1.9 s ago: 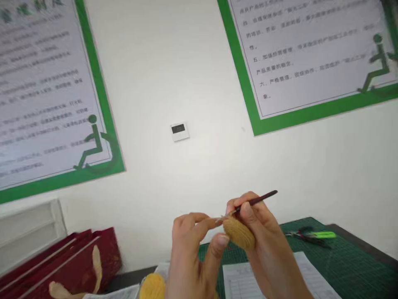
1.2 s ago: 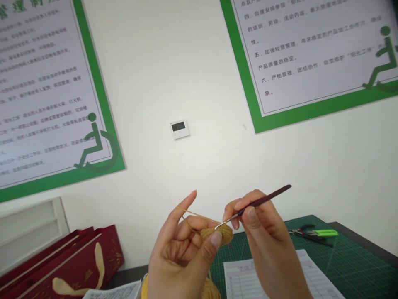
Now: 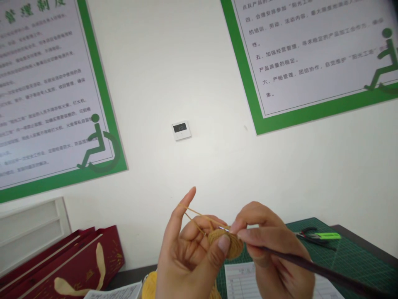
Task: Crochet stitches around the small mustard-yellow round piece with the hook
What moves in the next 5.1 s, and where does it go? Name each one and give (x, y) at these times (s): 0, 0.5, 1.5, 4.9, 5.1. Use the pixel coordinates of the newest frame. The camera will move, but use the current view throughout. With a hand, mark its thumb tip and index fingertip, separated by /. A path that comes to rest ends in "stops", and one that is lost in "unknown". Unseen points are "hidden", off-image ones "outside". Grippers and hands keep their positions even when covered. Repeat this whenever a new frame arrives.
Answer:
crochet hook with dark red handle: (289, 259) (227, 235) (234, 240) (262, 258) (269, 209)
mustard-yellow round crochet piece: (226, 244) (216, 239) (223, 253) (217, 240) (220, 245)
left hand: (230, 233)/(191, 191) (225, 230)/(188, 193) (232, 241)/(206, 194) (228, 231)/(190, 196) unknown
right hand: (253, 244)/(241, 239) (232, 240)/(226, 246) (238, 243)/(231, 253) (238, 246)/(237, 245) (252, 213)/(246, 229)

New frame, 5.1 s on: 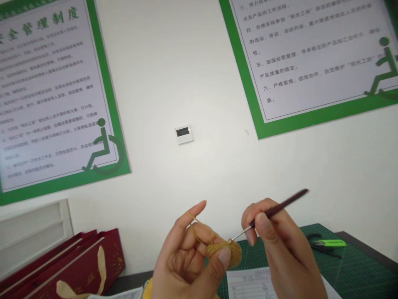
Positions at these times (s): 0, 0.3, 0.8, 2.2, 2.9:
crochet hook with dark red handle: (271, 213) (244, 223) (264, 229) (254, 234) (244, 221)
mustard-yellow round crochet piece: (222, 249) (227, 256) hidden (235, 272) (227, 263)
right hand: (254, 217)/(248, 233) (238, 218)/(239, 237) (248, 237)/(244, 236) (254, 236)/(243, 240) (245, 217)/(235, 230)

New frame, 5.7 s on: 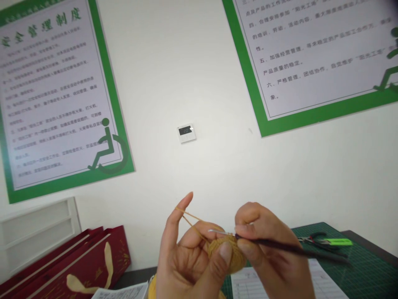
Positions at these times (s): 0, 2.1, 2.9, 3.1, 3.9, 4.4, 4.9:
crochet hook with dark red handle: (274, 244) (253, 257) (285, 262) (259, 212) (269, 221) (269, 219) (294, 223)
mustard-yellow round crochet piece: (228, 253) hidden hidden (231, 254) (233, 271) (230, 252) (226, 250)
right hand: (240, 245)/(243, 247) (263, 265)/(254, 274) (257, 250)/(255, 247) (254, 208)/(252, 234) (269, 220)/(257, 233) (258, 223)/(247, 227) (270, 228)/(258, 231)

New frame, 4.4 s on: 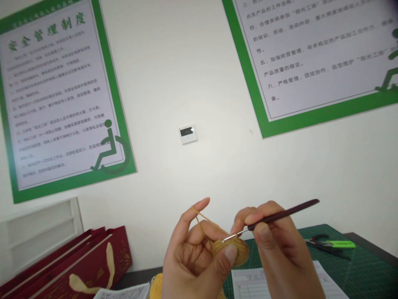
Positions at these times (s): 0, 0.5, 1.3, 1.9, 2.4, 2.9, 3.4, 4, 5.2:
crochet hook with dark red handle: (270, 219) (294, 223) (292, 260) (286, 217) (256, 258) (263, 221) (274, 215) (300, 269) (238, 243)
mustard-yellow round crochet piece: (232, 252) (227, 250) (231, 253) (228, 250) (225, 248) (233, 265) (229, 251) (226, 249) (225, 246)
right hand: (259, 223)/(249, 227) (271, 228)/(259, 231) (256, 250)/(246, 246) (265, 220)/(258, 231) (240, 244)/(239, 250) (264, 212)/(257, 235) (269, 220)/(256, 225) (261, 254)/(250, 255) (242, 250)/(242, 258)

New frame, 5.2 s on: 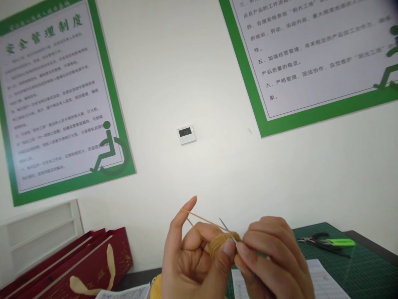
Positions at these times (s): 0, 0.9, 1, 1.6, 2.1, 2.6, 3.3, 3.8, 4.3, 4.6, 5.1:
crochet hook with dark red handle: (237, 243) (250, 224) (257, 226) (263, 223) (273, 216) (299, 227) (278, 270) (267, 261) (253, 221) (245, 245) (254, 218)
mustard-yellow round crochet piece: (225, 246) (229, 252) (228, 252) (231, 264) (226, 250) (225, 248) (226, 253) (226, 247) (226, 250) (232, 258) (230, 252)
left hand: (233, 236)/(193, 197) (232, 244)/(198, 198) (232, 243)/(196, 198) (229, 252)/(214, 202) (232, 239)/(207, 201) (232, 236)/(204, 203) (235, 244)/(202, 199) (231, 234)/(193, 199) (231, 235)/(196, 196) (236, 244)/(211, 199) (232, 241)/(210, 200)
right hand: (241, 249)/(240, 257) (243, 217)/(245, 235) (244, 225)/(245, 233) (267, 218)/(257, 238) (266, 221)/(253, 224) (267, 232)/(258, 233) (243, 248)/(240, 256) (245, 248)/(243, 248) (244, 214)/(246, 234) (245, 249)/(243, 256) (257, 212)/(247, 231)

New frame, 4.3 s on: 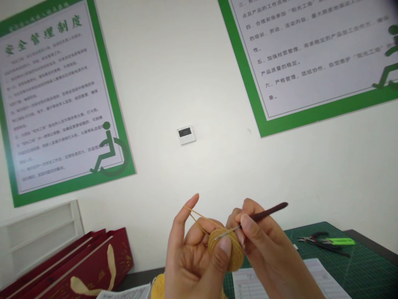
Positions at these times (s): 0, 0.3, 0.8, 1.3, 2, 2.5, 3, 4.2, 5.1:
crochet hook with dark red handle: (253, 220) (245, 244) (253, 217) (276, 212) (264, 275) (270, 231) (296, 222) (259, 216) (285, 268)
mustard-yellow round crochet piece: (226, 249) (232, 257) (230, 251) (230, 247) (227, 244) (226, 244) hidden (229, 247) (227, 251)
left hand: (231, 234)/(196, 196) (236, 243)/(211, 199) (232, 240)/(210, 200) (232, 237)/(209, 202) (234, 236)/(205, 203) (229, 237)/(200, 202) unknown
right hand: (243, 213)/(246, 233) (245, 248)/(242, 255) (256, 211)/(247, 230) (270, 216)/(259, 221) (251, 247)/(246, 256) (246, 232)/(244, 233) (264, 223)/(258, 231) (254, 215)/(243, 222) (249, 252)/(244, 249)

